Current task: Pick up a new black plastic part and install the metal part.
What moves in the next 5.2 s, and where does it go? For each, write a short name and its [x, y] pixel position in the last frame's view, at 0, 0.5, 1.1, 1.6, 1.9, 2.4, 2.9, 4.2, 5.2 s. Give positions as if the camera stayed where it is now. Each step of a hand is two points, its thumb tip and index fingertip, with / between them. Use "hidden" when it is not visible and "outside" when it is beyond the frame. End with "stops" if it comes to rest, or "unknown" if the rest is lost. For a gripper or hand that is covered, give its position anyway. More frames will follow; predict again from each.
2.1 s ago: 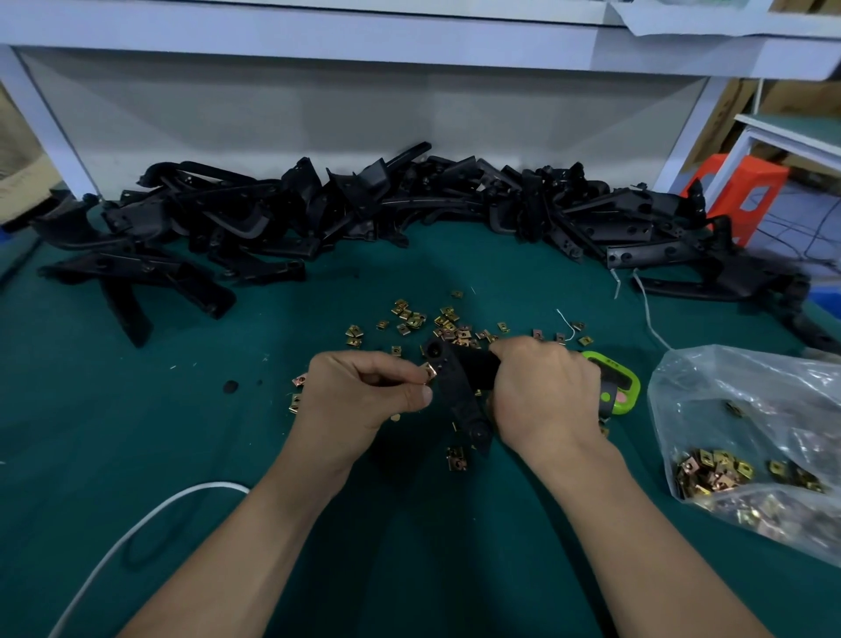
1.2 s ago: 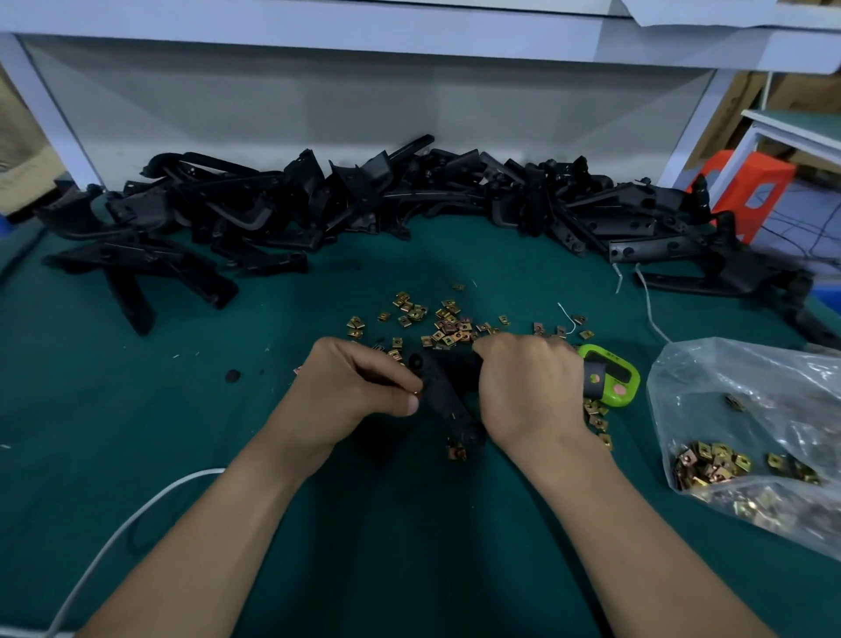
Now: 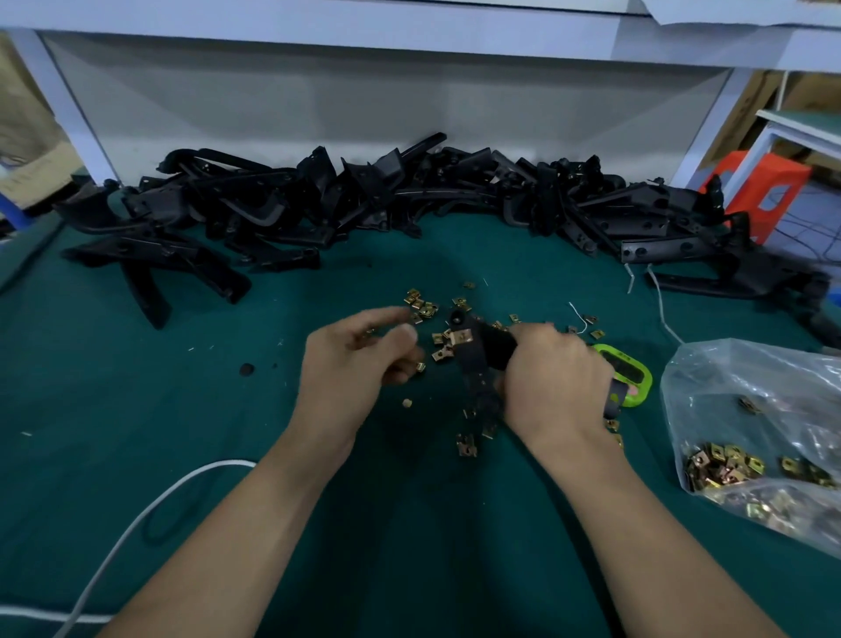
black plastic bracket: [494, 353] [511, 349] [491, 358] [475, 328] [478, 326] [487, 319] [489, 319] [488, 340] [471, 345]
brass clip nut: [460, 337] [481, 326] [463, 343] [469, 298] [472, 292] [485, 285] [488, 285] [493, 319] [466, 323]
brass clip nut: hidden hidden hidden hidden [423, 372] [432, 368] [436, 372] [442, 393] [430, 381]
left hand: [412, 333]/[417, 322] [484, 417]/[489, 391] [419, 364]/[423, 352] [431, 376]/[433, 345] [439, 379]/[444, 335] [436, 378]/[447, 348] [436, 379]/[451, 352] [440, 411]/[455, 380] [428, 402]/[439, 373]
right hand: [524, 364]/[514, 361] [516, 371]/[522, 358] [500, 384]/[491, 356] [438, 366]/[443, 376] [436, 370]/[449, 382] [446, 362]/[460, 383] [441, 375]/[462, 389] [451, 397]/[464, 394] [447, 385]/[445, 383]

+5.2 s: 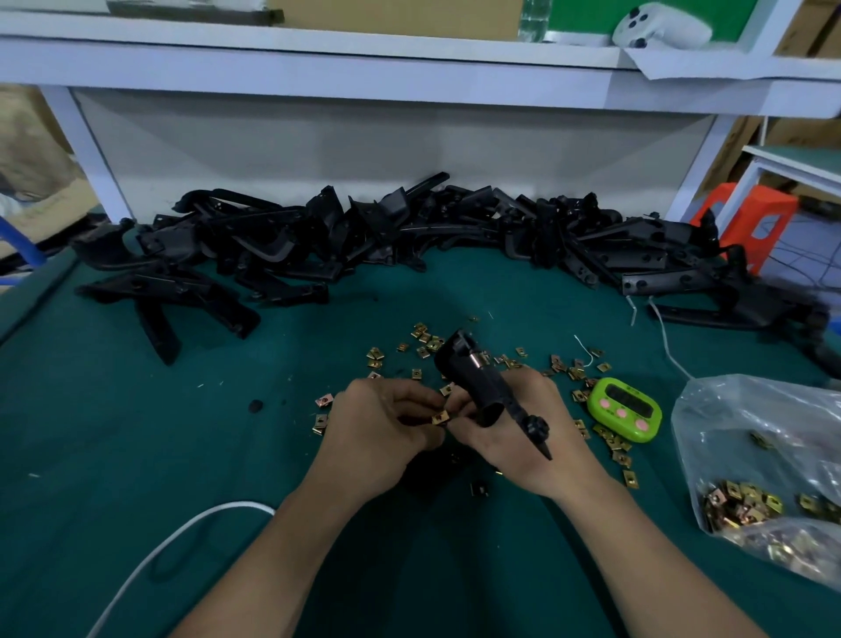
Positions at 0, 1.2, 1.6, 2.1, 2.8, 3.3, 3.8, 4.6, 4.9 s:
black plastic bracket: [481, 381] [518, 349] [525, 346] [516, 357] [527, 367] [509, 386] [494, 389] [503, 380] [494, 384]
brass clip nut: [476, 359] [532, 317] [541, 315] [531, 325] [536, 348] [484, 355] [463, 361] [465, 364] [457, 373]
brass clip nut: [440, 418] [452, 413] [452, 408] [454, 428] [422, 372] [430, 389] [429, 401] [470, 412] [473, 422]
left hand: [438, 439]/[449, 409] [449, 439]/[449, 418] [446, 422]/[452, 414] [444, 426]/[453, 423] [417, 370]/[425, 374] [433, 405]/[433, 366] [430, 422]/[430, 371] [466, 415]/[460, 392] [472, 427]/[469, 404]
right hand: [458, 422]/[456, 421] [453, 427]/[456, 413] [454, 415]/[458, 404] [454, 438]/[455, 422] [479, 402]/[477, 403] [516, 406]/[492, 386] [505, 406]/[495, 385] [555, 404]/[533, 395] [546, 415]/[527, 405]

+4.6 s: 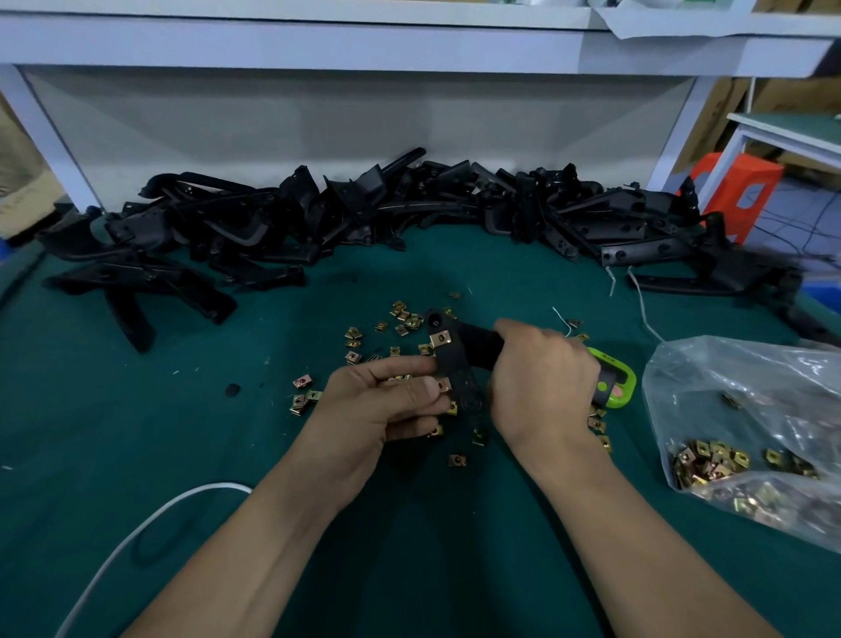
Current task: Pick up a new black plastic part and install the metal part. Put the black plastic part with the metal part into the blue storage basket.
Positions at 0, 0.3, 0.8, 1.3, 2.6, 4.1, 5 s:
black plastic bracket: [478, 353] [470, 356] [454, 374] [467, 357] outside hidden hidden
black plastic bracket: hidden hidden hidden hidden hidden [527, 199] [505, 323]
brass clip nut: [440, 338] [433, 347] [418, 364] [431, 346] hidden hidden hidden
brass clip nut: [443, 384] [445, 393] [444, 400] [462, 387] hidden hidden hidden
brass clip nut: hidden hidden hidden hidden hidden [417, 330] [387, 350]
left hand: [437, 386]/[434, 365] [443, 397]/[441, 376] [448, 405]/[427, 369] [473, 388]/[415, 291] outside [414, 328]/[424, 319] [392, 352]/[387, 340]
right hand: [530, 373]/[507, 365] [522, 385]/[501, 375] [480, 397]/[475, 379] [482, 386]/[488, 363] outside [520, 225]/[540, 215] [446, 297]/[458, 285]

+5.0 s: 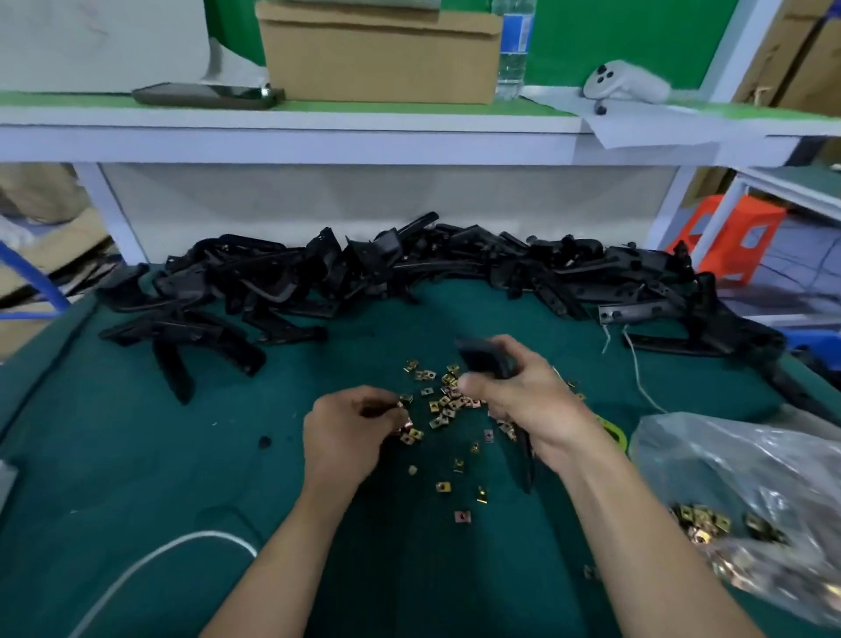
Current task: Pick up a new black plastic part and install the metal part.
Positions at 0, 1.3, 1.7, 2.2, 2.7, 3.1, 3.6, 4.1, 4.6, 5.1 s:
black plastic bracket: [506, 395] [529, 459] [513, 468] [509, 482] [512, 485] [514, 486] [507, 488] [510, 486] [543, 449] [537, 449]
brass clip nut: [402, 410] [435, 422] [433, 417] [450, 426] [450, 428] [454, 432] [451, 435] [464, 421] [526, 374] [523, 375]
brass clip nut: [482, 495] [482, 495] [482, 495] [482, 495] hidden hidden hidden hidden [483, 492] [479, 468]
left hand: [406, 411]/[402, 402] [430, 428]/[437, 417] [430, 417]/[437, 407] [446, 423]/[450, 419] [450, 428]/[452, 420] [451, 431]/[457, 424] [446, 435]/[447, 430] [464, 435]/[463, 412] [474, 482]/[483, 467] [475, 450]/[467, 476]
right hand: [455, 371]/[465, 358] [487, 438]/[487, 429] [470, 452]/[469, 439] [467, 484]/[458, 461] [470, 491]/[462, 469] [469, 494]/[462, 469] [464, 495]/[466, 479] [471, 477]/[470, 464] [498, 427]/[506, 423] [493, 427]/[505, 426]

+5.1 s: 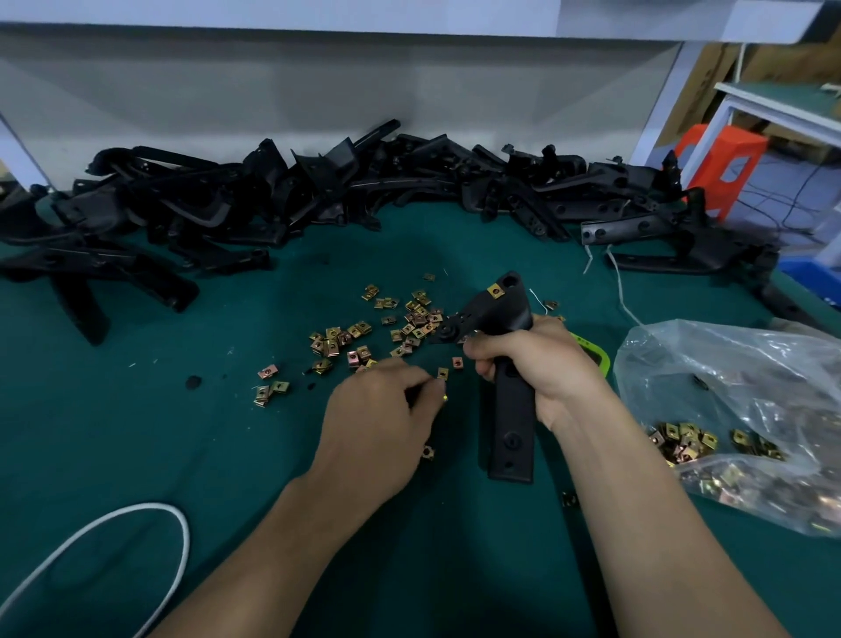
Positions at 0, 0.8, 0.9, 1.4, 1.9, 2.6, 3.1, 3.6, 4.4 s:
black plastic bracket: [511, 374] [497, 389] [497, 391] [495, 411] [495, 412] [495, 416] [491, 410] [486, 413] outside
brass clip nut: [495, 291] [464, 308] [461, 311] [443, 343] [443, 344] [437, 353] [433, 337] [423, 339] outside
brass clip nut: [443, 396] [395, 341] [395, 348] [411, 379] [416, 381] [430, 401] hidden hidden hidden
left hand: [440, 379]/[432, 407] [387, 339]/[393, 338] [391, 357]/[397, 341] [408, 379]/[421, 353] [416, 382]/[432, 359] [426, 401]/[434, 379] [430, 384]/[455, 366] [435, 370]/[429, 347] outside
right hand: [462, 353]/[474, 350] [446, 380]/[448, 370] [446, 384]/[447, 372] [442, 419]/[439, 397] [441, 422]/[437, 398] [449, 422]/[448, 391] [446, 403]/[439, 384] [442, 404]/[431, 386] outside

